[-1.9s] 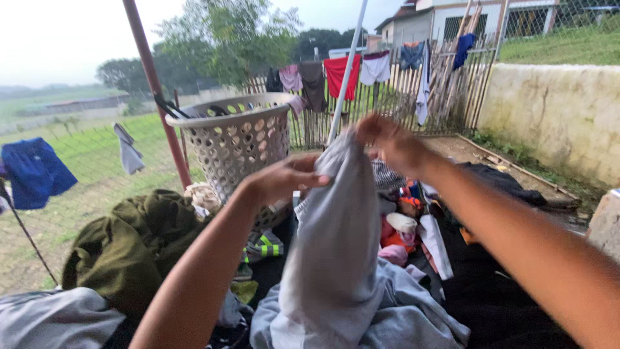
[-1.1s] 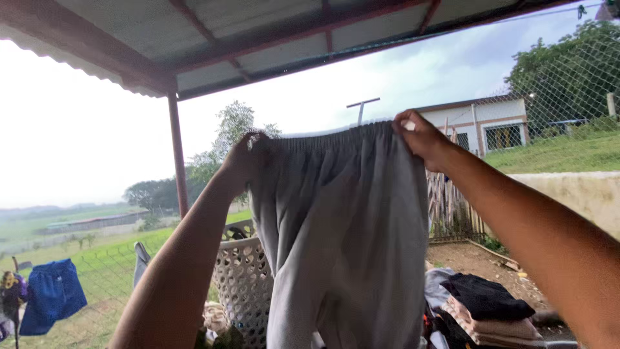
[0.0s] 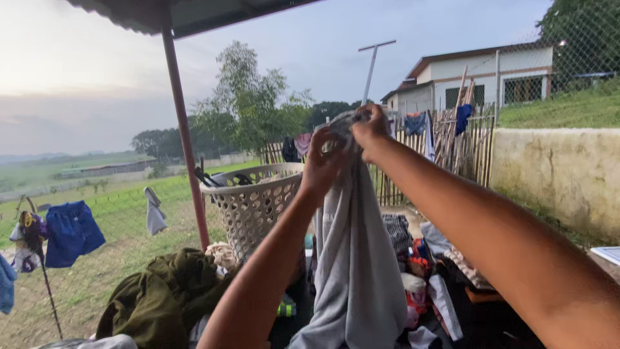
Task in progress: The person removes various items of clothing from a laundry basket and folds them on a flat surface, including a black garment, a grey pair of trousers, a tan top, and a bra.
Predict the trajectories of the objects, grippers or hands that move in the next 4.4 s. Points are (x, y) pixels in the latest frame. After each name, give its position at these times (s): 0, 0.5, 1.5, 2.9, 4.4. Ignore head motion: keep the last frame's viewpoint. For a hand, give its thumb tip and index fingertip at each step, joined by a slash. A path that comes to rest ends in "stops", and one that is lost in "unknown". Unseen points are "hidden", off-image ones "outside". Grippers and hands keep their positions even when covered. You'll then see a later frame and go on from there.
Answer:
grey sweatpants: (351, 247) (362, 225) (326, 193) (312, 348) outside
left hand: (342, 152)/(333, 133) (365, 255)/(337, 240) (253, 158)/(251, 162) (222, 343)/(244, 338) (453, 343)/(420, 309)
right hand: (352, 129)/(358, 112) (381, 115)/(389, 99) (473, 108)/(462, 101) outside (447, 323)/(424, 315)

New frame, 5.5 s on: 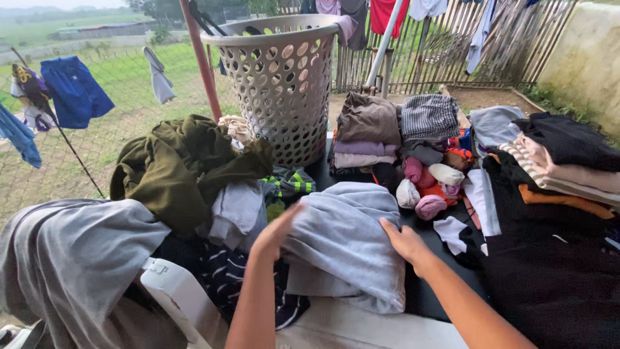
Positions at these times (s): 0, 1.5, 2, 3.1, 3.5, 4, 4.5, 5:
grey sweatpants: (344, 242) (584, 286) (534, 189) stops
tan top: hidden hidden hidden hidden (327, 110) (335, 83) (350, 11) (320, 98)
perforated plastic laundry basket: (278, 92) (278, 92) (278, 92) (291, 61) (314, 55) (302, 41) (277, 66) (293, 60)
black plastic hanger: hidden hidden hidden (233, 43) (278, 111) (271, 76) (257, 40) (178, 135)
pale yellow rolled socks: (408, 235) (408, 235) (354, 196) (384, 177) stops
left hand: (299, 205)/(292, 213) (525, 249)/(543, 264) (350, 211)/(338, 188) (319, 66)/(297, 75) (365, 144)/(342, 134) (358, 121)/(336, 114) (318, 68)/(301, 34) (304, 138)/(307, 138)
right hand: (384, 221)/(397, 230) (582, 231)/(593, 216) (399, 189)/(395, 183) (340, 41)/(329, 38) (332, 117)/(324, 86) (339, 46)/(351, 53) outside (341, 111)/(328, 136)

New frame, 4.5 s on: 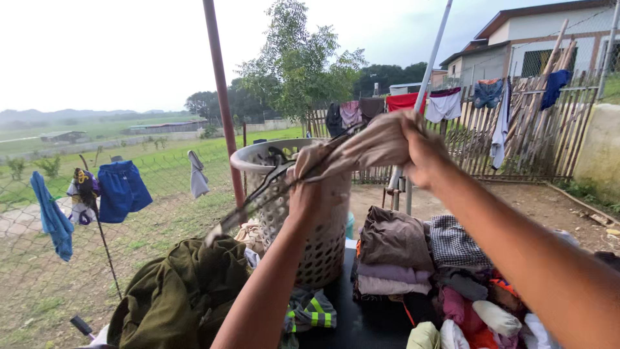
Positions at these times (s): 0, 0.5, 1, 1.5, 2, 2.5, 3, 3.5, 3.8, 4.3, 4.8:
tan top: (373, 145) (342, 225) outside outside outside outside (378, 339) (394, 266) (394, 269) (393, 243) (424, 312)
black plastic hanger: (276, 184) (178, 285) (224, 331) stops
left hand: (340, 195)/(323, 162) (323, 272)/(327, 265) (327, 300)/(329, 318) (358, 282)/(359, 295) (345, 292)/(338, 289) (408, 307)/(395, 259) (326, 239)/(323, 236) (225, 163)/(226, 147) (252, 193)/(249, 202) (277, 154)/(277, 155) (204, 307)/(220, 310)
right hand: (408, 120)/(400, 126) (366, 241)/(351, 268) outside outside/(401, 320) (475, 290)/(454, 275) (436, 273)/(413, 249) outside (559, 233)/(548, 219) (554, 179)/(545, 168) (544, 127)/(536, 136) outside/(610, 266)

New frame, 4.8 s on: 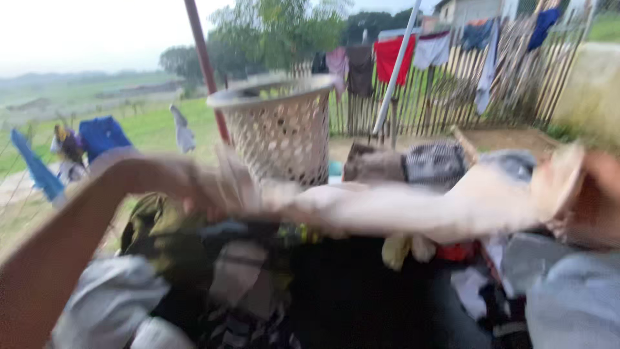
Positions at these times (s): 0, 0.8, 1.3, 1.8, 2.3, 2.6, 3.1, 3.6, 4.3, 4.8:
tan top: (387, 208) (373, 281) (383, 281) (370, 274) (375, 292) (380, 291) (379, 294) (400, 287) (364, 299) (362, 296)
black and white sock: (473, 293) hidden hidden hidden hidden hidden hidden hidden (422, 291) (421, 285)
left hand: (206, 208)/(220, 213) (281, 249)/(271, 248) (323, 217)/(319, 210) (295, 185)/(299, 190) (280, 287)/(275, 285) (300, 252)/(295, 230) (306, 281)/(316, 273) (328, 293)/(339, 291) (374, 270)/(377, 270) (399, 265)/(391, 265)
right hand: (554, 160)/(545, 169) (493, 253)/(497, 252) (432, 221)/(426, 207) (462, 215)/(461, 210) (472, 270)/(482, 273) (468, 281)/(463, 250) (459, 273)/(460, 255) (488, 242)/(492, 229) (421, 285)/(427, 265) (430, 272)/(430, 274)

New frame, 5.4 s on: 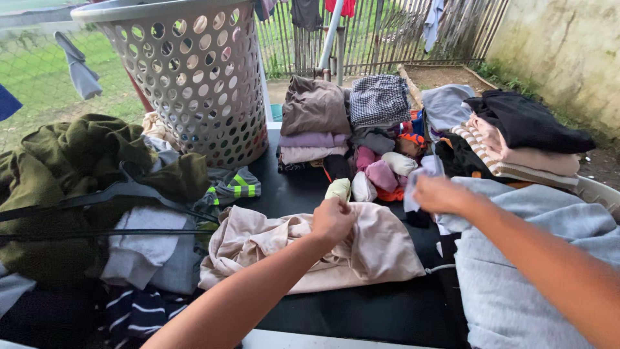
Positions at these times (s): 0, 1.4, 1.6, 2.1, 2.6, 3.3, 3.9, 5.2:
tan top: (315, 250) (308, 251) (312, 252) (314, 252) (318, 255) (346, 235) (321, 244) (328, 263)
black and white sock: (418, 192) (407, 185) stops
left hand: (354, 213)/(348, 210) (366, 228)/(359, 226) (353, 244)/(339, 241) (305, 215)/(315, 226) (331, 219)/(329, 228) (351, 228)/(354, 221) (274, 187)/(305, 204) (313, 236)/(294, 243)
right hand: (415, 194)/(429, 194) (369, 221)/(352, 224) (357, 204)/(346, 199) (368, 254)/(349, 208) (367, 243)/(363, 209) (397, 190)/(399, 195) (324, 189)/(318, 173) (331, 240)/(334, 219)

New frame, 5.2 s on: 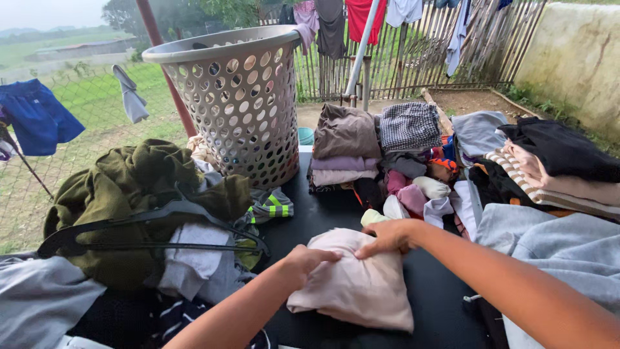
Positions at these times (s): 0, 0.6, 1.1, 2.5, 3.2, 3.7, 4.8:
tan top: (354, 279) (346, 231) (347, 94) (346, 130) hidden hidden hidden
perforated plastic laundry basket: (237, 109) (237, 109) (237, 109) (244, 109) (292, 92) (296, 112) (299, 115)
left hand: (340, 252)/(320, 259) (330, 207)/(333, 215) (330, 81)/(323, 87) (268, 69)/(265, 44) (357, 181)/(323, 175) (364, 197)/(328, 196) (350, 213)/(322, 210)
right hand: (357, 257)/(360, 236) (356, 209)/(351, 220) (365, 87)/(358, 97) (356, 151)/(367, 125) (310, 107)/(301, 107) (310, 146)/(318, 116) (279, 150)/(309, 106)

